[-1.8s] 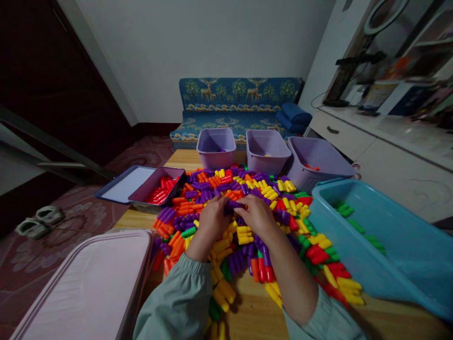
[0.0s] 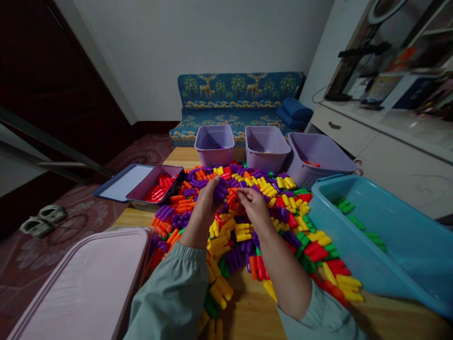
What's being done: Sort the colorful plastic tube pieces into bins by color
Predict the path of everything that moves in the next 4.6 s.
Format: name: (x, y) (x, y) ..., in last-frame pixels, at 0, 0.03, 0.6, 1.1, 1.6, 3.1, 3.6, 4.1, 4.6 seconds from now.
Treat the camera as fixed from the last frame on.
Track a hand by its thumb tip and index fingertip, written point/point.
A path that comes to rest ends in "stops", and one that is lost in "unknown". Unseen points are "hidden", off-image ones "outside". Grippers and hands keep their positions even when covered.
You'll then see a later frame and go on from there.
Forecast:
right hand: (237, 192)/(236, 192) (237, 192)/(236, 191) (233, 194)/(236, 193) (235, 196)/(235, 193) (251, 195)/(248, 193) (233, 197)/(235, 195) (246, 187)/(246, 182) (232, 203)/(232, 193) (236, 198)/(237, 190)

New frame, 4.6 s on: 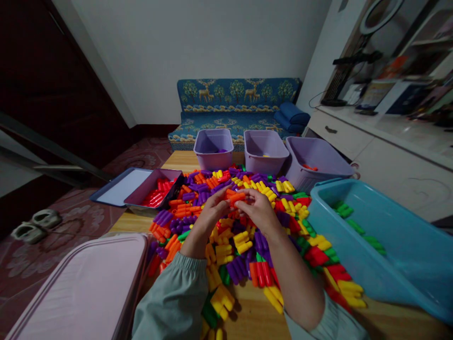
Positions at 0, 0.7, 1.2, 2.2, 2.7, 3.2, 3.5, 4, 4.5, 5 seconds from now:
orange tube pieces: (236, 198) (234, 196) (233, 195) (233, 193) (235, 195) (271, 174) (301, 157) (319, 164) hidden hidden
left hand: (233, 199)/(233, 184) (236, 193)/(233, 184) (234, 192)/(233, 187) (235, 194)/(237, 188) (241, 200)/(237, 189) (239, 199)/(236, 193) (239, 201)/(236, 195) stops
right hand: (236, 203)/(236, 194) (231, 201)/(235, 194) (228, 203)/(232, 194) (229, 198)/(228, 195) (235, 199)/(234, 198) (271, 177)/(274, 179) (300, 160)/(301, 159) (312, 160)/(312, 156) (268, 189)/(266, 183) (256, 202)/(260, 181)

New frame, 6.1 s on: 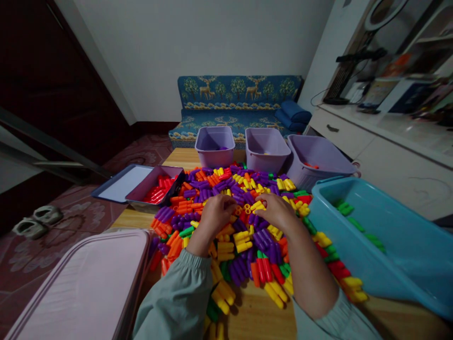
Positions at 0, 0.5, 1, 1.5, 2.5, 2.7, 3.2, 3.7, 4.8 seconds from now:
yellow tube pieces: (256, 206) (254, 206) (252, 205) (253, 204) (237, 195) (237, 198) (246, 191) (242, 193) (250, 189)
left hand: (235, 206)/(237, 205) (236, 212)/(248, 206) (222, 236)/(231, 215) (229, 229)/(240, 216) (233, 193)/(233, 187) (234, 193)/(238, 190) (237, 197)/(240, 189) (241, 195)/(239, 186) (235, 200)/(236, 188)
right hand: (259, 210)/(256, 201) (255, 210)/(251, 204) (253, 208)/(252, 206) (253, 207)/(251, 206) (235, 197)/(237, 192) (235, 198)/(237, 194) (246, 187)/(245, 189) (239, 193)/(239, 190) (243, 191)/(247, 192)

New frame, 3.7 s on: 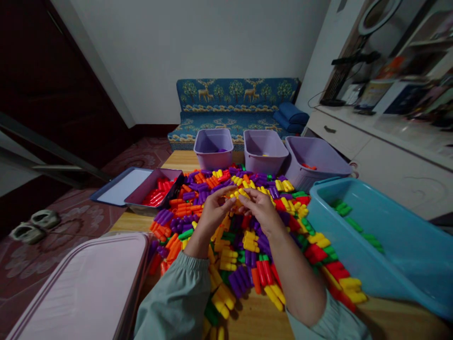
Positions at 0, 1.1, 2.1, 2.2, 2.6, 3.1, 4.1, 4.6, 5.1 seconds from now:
yellow tube pieces: (241, 195) (248, 191) (266, 148) (265, 147) hidden hidden hidden hidden hidden
purple tube pieces: hidden hidden hidden hidden hidden hidden hidden (253, 226) (247, 202)
red tube piece: hidden hidden hidden hidden hidden hidden (244, 228) (241, 226) (239, 197)
left hand: (239, 197)/(238, 188) (234, 202)/(234, 190) (233, 211)/(236, 198) (233, 211)/(235, 198) (231, 212)/(235, 198) (230, 211)/(234, 200) (227, 212)/(230, 198) (235, 234)/(244, 219) (233, 208)/(237, 190)
right hand: (237, 195)/(237, 192) (242, 193)/(245, 194) (268, 147)/(265, 143) (269, 144)/(266, 139) (262, 150)/(260, 150) (268, 208)/(265, 203) (252, 206)/(249, 194) (258, 240)/(251, 215) (248, 208)/(242, 192)

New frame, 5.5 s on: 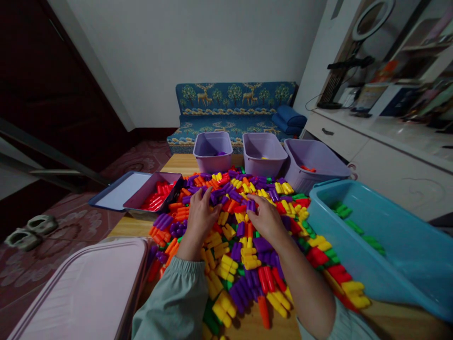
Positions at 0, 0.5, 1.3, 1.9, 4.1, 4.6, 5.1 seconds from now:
purple tube pieces: (252, 206) (249, 206) (245, 204) (238, 208) hidden hidden hidden
left hand: (218, 204)/(214, 188) (218, 212)/(220, 201) (223, 202)/(226, 193) (236, 203)/(236, 191) unknown
right hand: (251, 210)/(246, 196) (247, 212)/(244, 197) (244, 210)/(244, 193) (236, 207)/(235, 202) (245, 202)/(246, 195) (245, 202)/(245, 197) (243, 203)/(243, 201)

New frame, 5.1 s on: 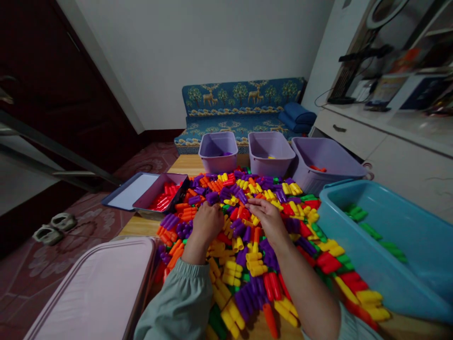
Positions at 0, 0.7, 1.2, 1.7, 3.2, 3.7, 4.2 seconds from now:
green tube pieces: hidden hidden hidden hidden (224, 228) (232, 210) (238, 215)
left hand: (219, 212)/(220, 211) (221, 219)/(228, 201) (223, 226)/(230, 200) (222, 221)/(232, 207) (218, 238)/(230, 221) (225, 213)/(231, 204) (230, 217)/(235, 210)
right hand: (248, 204)/(248, 202) (248, 205)/(247, 203) (248, 206)/(247, 203) (249, 206)/(247, 203) (243, 222)/(232, 207) (243, 222)/(236, 210) (245, 223)/(236, 204)

